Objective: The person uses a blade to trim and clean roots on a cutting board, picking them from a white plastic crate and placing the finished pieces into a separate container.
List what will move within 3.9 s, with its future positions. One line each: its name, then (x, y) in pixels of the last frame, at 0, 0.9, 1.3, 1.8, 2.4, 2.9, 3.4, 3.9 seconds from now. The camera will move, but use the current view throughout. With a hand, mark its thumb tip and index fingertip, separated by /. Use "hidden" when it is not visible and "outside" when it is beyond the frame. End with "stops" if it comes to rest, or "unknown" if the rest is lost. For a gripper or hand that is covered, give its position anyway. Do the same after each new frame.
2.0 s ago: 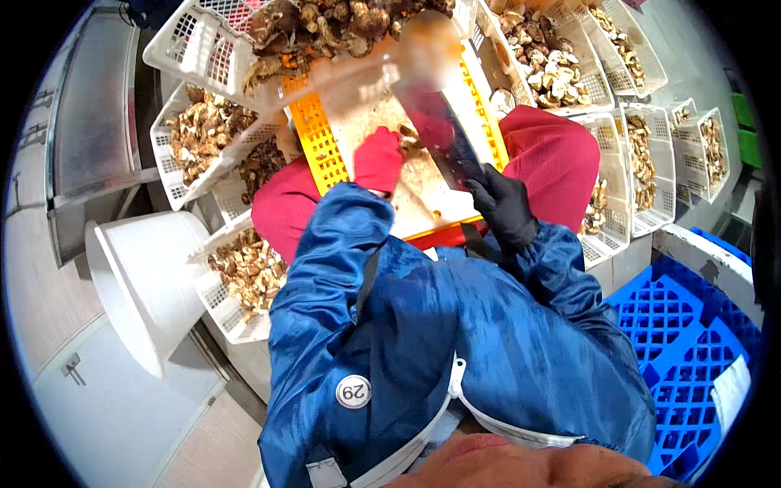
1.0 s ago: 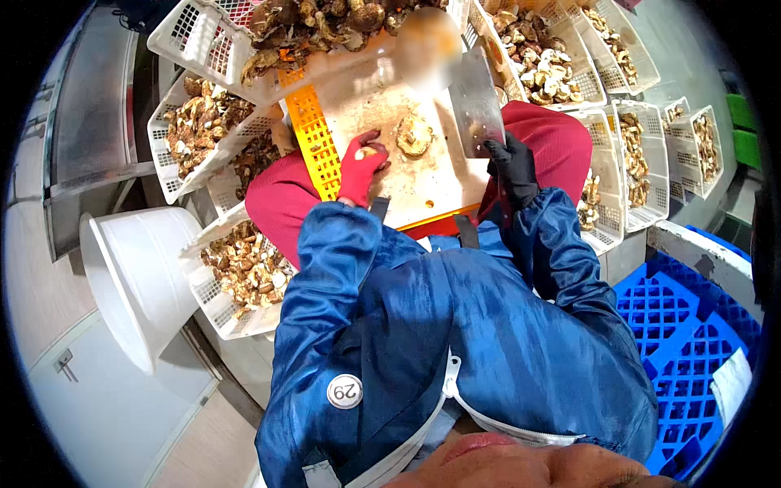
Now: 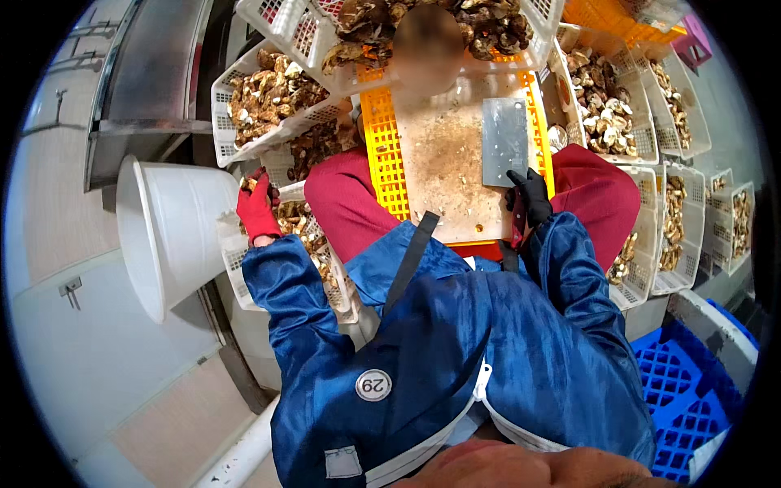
steel cleaver with red handle: (504, 143) (525, 151) (530, 155) (548, 165) (538, 160) (511, 147) (492, 137) (494, 140)
left hand: (263, 175)/(262, 170) (369, 140)/(374, 126) (398, 136)/(400, 127) (417, 141)/(417, 133) (405, 137)/(406, 128) (270, 234)/(253, 215) (428, 169)/(420, 142) (454, 194)/(452, 169)
right hand: (510, 173)/(510, 172) (527, 180)/(530, 181) (529, 185)/(532, 185) (549, 197)/(549, 212) (540, 192)/(540, 198) (515, 177)/(518, 177) (496, 166)/(497, 167) (498, 170)/(501, 170)

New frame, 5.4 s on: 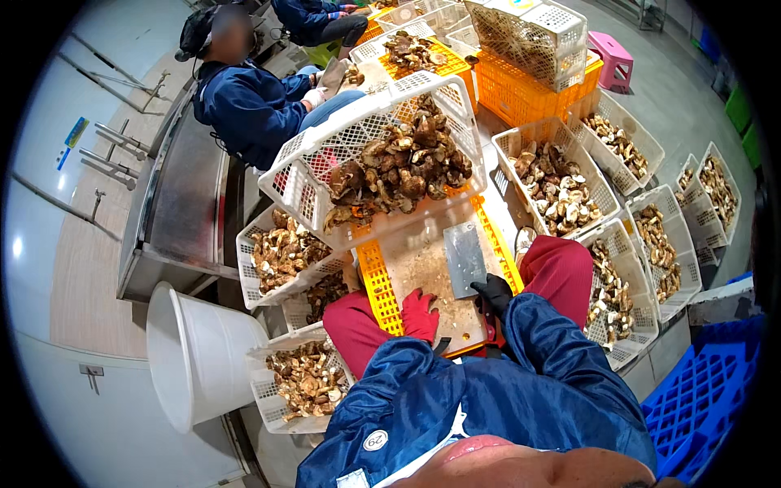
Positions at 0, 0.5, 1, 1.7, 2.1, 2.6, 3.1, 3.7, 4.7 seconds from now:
left hand: (439, 312)/(435, 295) (434, 308)/(423, 288) (257, 284)/(205, 289) (435, 317)/(426, 298) (433, 313)/(426, 298) (434, 314)/(427, 299) (434, 308)/(428, 295) (433, 310)/(427, 297) (419, 299)/(417, 293)

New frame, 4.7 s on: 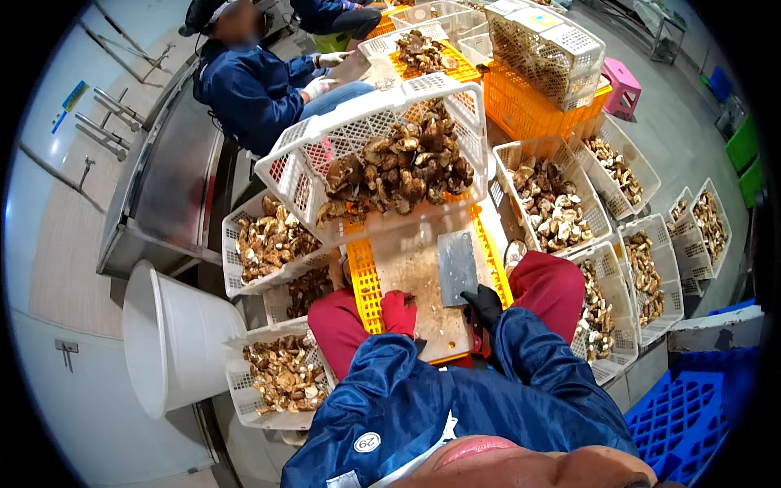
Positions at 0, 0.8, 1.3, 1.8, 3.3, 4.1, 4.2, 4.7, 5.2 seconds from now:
steel cleaver with red handle: (458, 268) (464, 270) (461, 271) (483, 263) (431, 308) (438, 282) (456, 273) (465, 272) (463, 273)
ragged brown mushroom: (331, 211) (340, 205) (382, 246) (425, 288) (407, 281) (405, 278) (405, 278) (413, 270) (254, 328)
left hand: (411, 302)/(409, 296) (343, 215)/(331, 199) (337, 215)/(334, 216) (415, 298)/(411, 285) (419, 303)/(408, 303) (397, 304)/(391, 298) (393, 301)/(388, 296) (421, 278)/(403, 262) (264, 332)/(242, 322)
right hand: (463, 293)/(466, 293) (470, 296)/(472, 296) (468, 297)/(473, 297) (492, 293)/(491, 293) (472, 319)/(472, 317) (465, 311)/(470, 308) (472, 299)/(474, 298) (467, 297)/(466, 296) (465, 299)/(465, 296)

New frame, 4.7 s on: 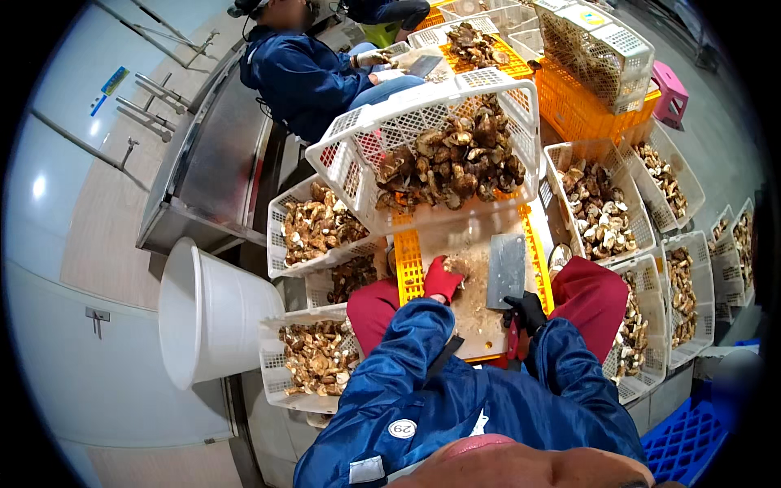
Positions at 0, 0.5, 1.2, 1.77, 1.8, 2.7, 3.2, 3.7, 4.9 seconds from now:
ragged brown mushroom: (455, 265) (290, 312) hidden hidden hidden hidden hidden hidden hidden
left hand: (463, 274)/(445, 256) (300, 317)/(278, 306) (464, 302)/(454, 277) stops

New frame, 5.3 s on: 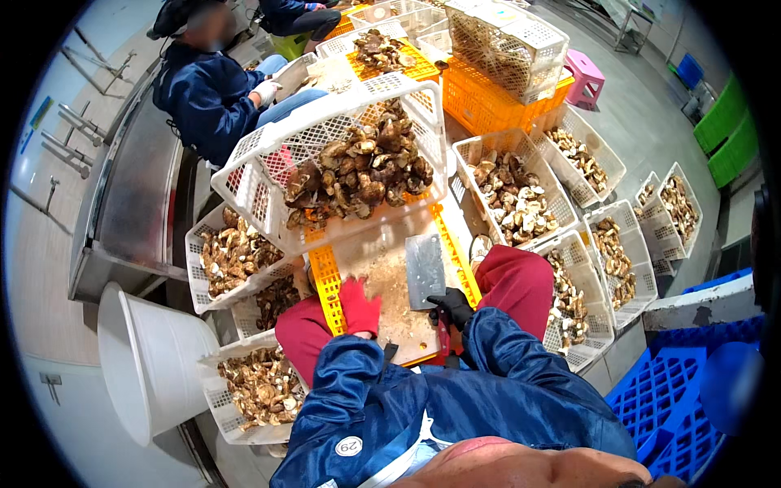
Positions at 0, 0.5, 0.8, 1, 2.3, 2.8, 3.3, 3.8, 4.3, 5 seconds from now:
left hand: (381, 295)/(367, 274) (372, 235)/(361, 202) (389, 276)/(402, 230) (431, 333)/(490, 300) (381, 316)/(370, 295) (382, 316)/(371, 294) (383, 314)/(372, 293) (298, 243)/(265, 228) (391, 284)/(368, 254) (382, 312)/(371, 294)

